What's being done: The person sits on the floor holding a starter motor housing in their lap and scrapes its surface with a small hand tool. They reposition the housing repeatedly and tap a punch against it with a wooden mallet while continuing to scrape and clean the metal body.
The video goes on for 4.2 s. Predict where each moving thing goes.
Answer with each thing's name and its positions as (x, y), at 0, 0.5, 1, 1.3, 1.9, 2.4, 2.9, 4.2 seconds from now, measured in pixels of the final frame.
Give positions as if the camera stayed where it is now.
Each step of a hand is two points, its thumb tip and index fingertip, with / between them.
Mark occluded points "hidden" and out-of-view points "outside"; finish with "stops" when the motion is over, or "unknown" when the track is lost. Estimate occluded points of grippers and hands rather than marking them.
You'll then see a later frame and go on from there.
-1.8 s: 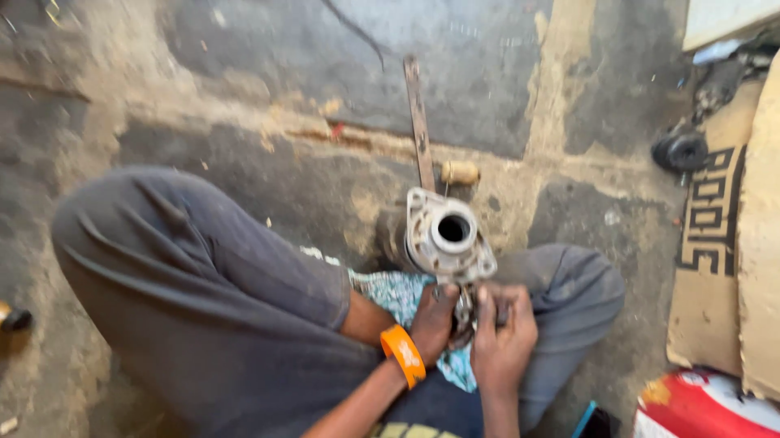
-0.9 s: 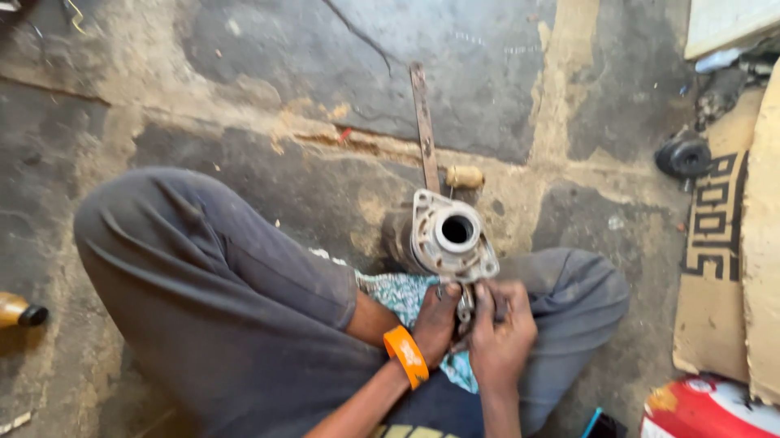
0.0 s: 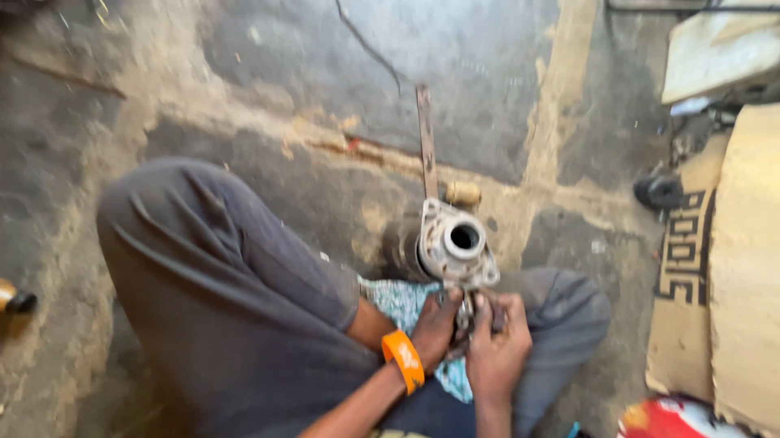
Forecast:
small brown sandpaper piece: (496, 316) (498, 328) (495, 332) (489, 338) (490, 326) (508, 375) (503, 330) (507, 300)
left hand: (456, 286)/(478, 310) (462, 286)/(482, 306) (458, 288)/(473, 310) (455, 286)/(479, 299) (455, 286)/(480, 298) (466, 285)/(487, 302) (466, 287)/(473, 311) (474, 284)/(486, 306)
right hand: (479, 308)/(482, 313) (486, 305)/(486, 312) (480, 305)/(485, 315) (477, 308)/(478, 312) (477, 301)/(478, 305) (488, 359)/(487, 358) (487, 306)/(488, 309) (489, 292)/(494, 294)

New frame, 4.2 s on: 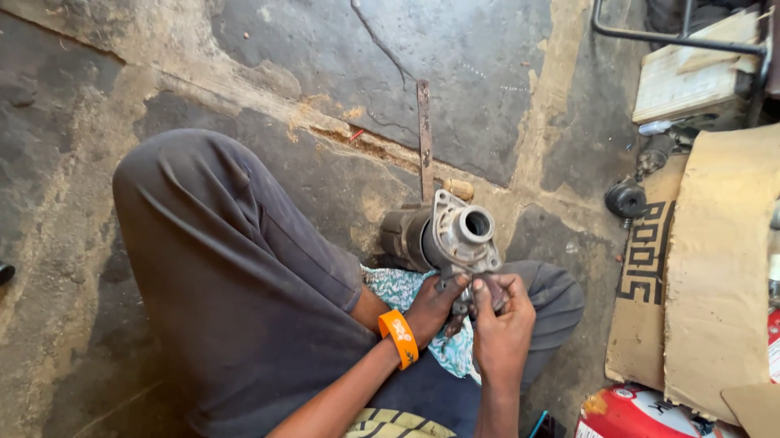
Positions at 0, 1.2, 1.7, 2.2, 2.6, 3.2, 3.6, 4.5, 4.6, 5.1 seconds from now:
small brown sandpaper piece: (494, 292) (475, 316) (470, 318) (478, 315) (478, 315) (480, 315) (486, 313) (500, 307) (509, 306) (519, 306)
left hand: (464, 277)/(472, 298) (457, 273)/(460, 300) (464, 274)/(463, 296) (465, 275)/(466, 295) (464, 273)/(466, 299) (467, 272)/(470, 295) (468, 273)/(473, 292) (461, 277)/(481, 285) (453, 281)/(483, 282) (481, 294)/(479, 296)
right hand: (478, 285)/(481, 287) (465, 308)/(469, 305) (466, 305)/(471, 305) (472, 303)/(470, 308) (473, 302)/(474, 305) (477, 299)/(477, 304) (481, 298)/(479, 303) (507, 297)/(504, 292) (516, 300)/(513, 293) (519, 302)/(520, 294)

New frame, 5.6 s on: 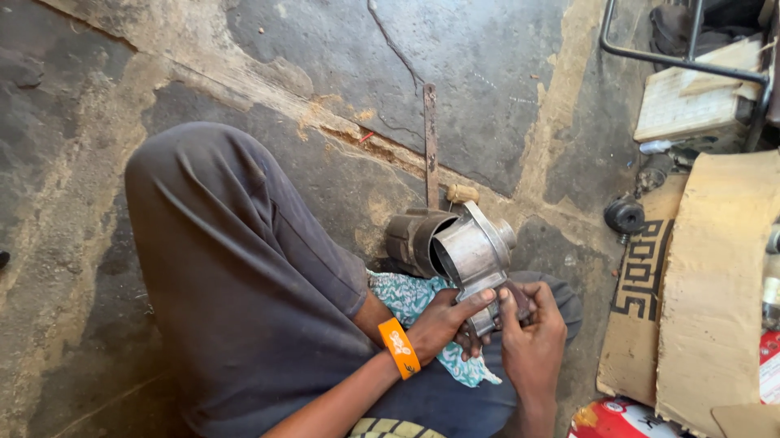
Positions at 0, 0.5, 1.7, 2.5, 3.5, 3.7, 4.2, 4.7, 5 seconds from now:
silver starter motor housing: (474, 257) (478, 251) (475, 248) (475, 247) (469, 246) (469, 244) (459, 246) (451, 252) (448, 251)
small brown sandpaper piece: (517, 301) (515, 316) (518, 318) (519, 304) (503, 324) (502, 319) (492, 317) (479, 311) (472, 316)
left hand: (486, 291)/(495, 306) (483, 287)/(489, 300) (480, 280)/(492, 297) (477, 281)/(486, 304) (471, 276)/(482, 303) (468, 275)/(481, 301) (456, 276)/(470, 312) (447, 278)/(469, 313) (439, 274)/(471, 301)
right hand: (504, 295)/(505, 298) (503, 304)/(511, 308) (501, 297)/(509, 303) (504, 293)/(511, 300) (493, 311)/(493, 310) (492, 308)/(493, 307) (492, 311)/(492, 313) (480, 307)/(481, 310) (469, 309)/(472, 313)

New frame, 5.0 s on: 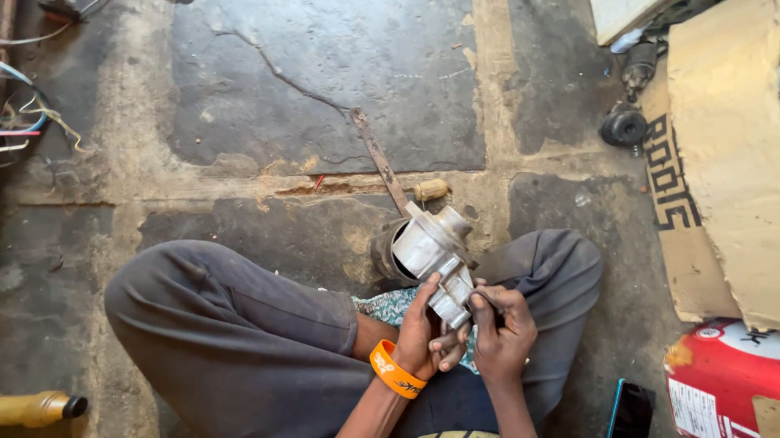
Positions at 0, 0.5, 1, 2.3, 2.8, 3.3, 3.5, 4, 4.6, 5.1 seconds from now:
silver starter motor housing: (433, 249) (432, 251) (436, 247) (449, 240) (447, 237) (447, 237) (447, 235) (444, 237) (435, 247) (427, 253)
small brown sandpaper piece: (484, 301) (509, 316) (486, 289) (475, 288) (481, 269) (479, 275) (476, 284) (494, 260) (530, 344) (482, 310)
left hand: (431, 274)/(476, 287) (426, 270)/(483, 283) (451, 273)/(489, 292) (479, 263)/(495, 268) (478, 262)/(498, 261) (475, 261)/(500, 261) (475, 260)/(498, 264) (471, 262)/(496, 271) (454, 284)/(483, 286) (404, 337)/(396, 315)
right hand: (478, 295)/(483, 298) (506, 306)/(506, 300) (487, 279)/(493, 280) (490, 264)/(497, 270) (499, 250)/(504, 256) (497, 257)/(502, 262) (491, 262)/(499, 269) (505, 246)/(511, 248) (536, 346)/(530, 338) (530, 265)/(585, 242)

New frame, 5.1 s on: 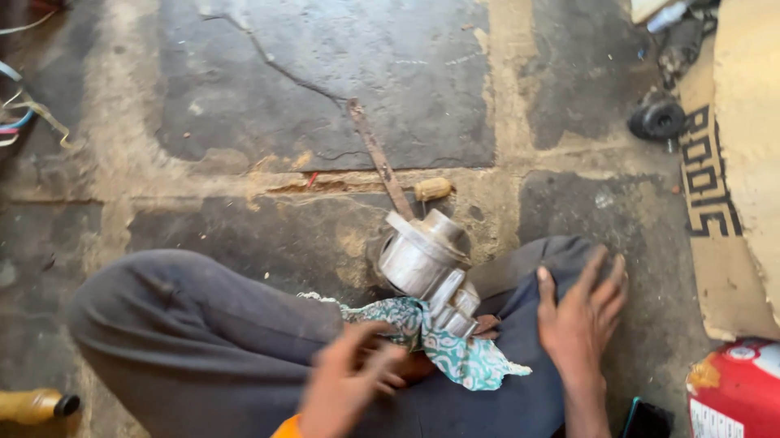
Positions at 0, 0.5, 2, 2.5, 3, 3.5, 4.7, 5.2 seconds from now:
wooden-handled screwdriver: (433, 189) (433, 189) (534, 350) (549, 364) (548, 381) (549, 365) (564, 346) (570, 351)
left hand: (398, 349)/(393, 322) (224, 294)/(153, 265) (450, 312)/(461, 299) (462, 314)/(469, 300) (447, 305)/(467, 307) (450, 303)/(465, 306) stops
right hand: (543, 272)/(606, 249) (444, 210)/(427, 162) (507, 342)/(537, 318) (483, 312)/(483, 298) (491, 304)/(494, 294) (482, 308)/(488, 304) (485, 301)/(491, 301) (490, 305)/(500, 302)

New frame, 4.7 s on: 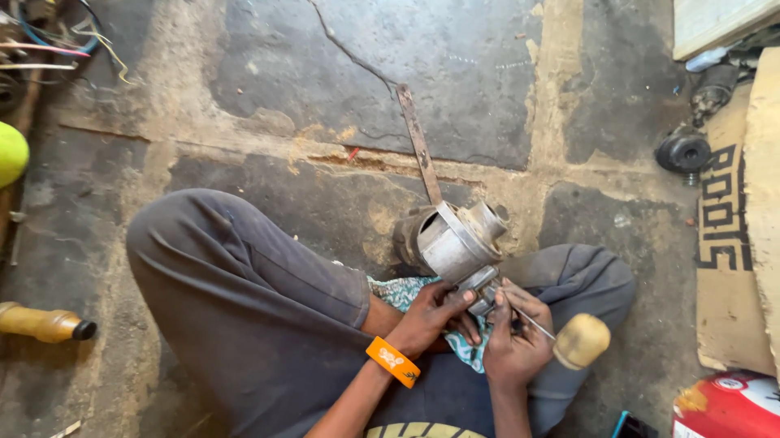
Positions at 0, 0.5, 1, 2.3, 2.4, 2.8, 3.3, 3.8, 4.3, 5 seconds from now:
wooden-handled screwdriver: (581, 342) (587, 350) (586, 346) (572, 350) (576, 353) (573, 345) (577, 349) (568, 354) (577, 343) (586, 348)

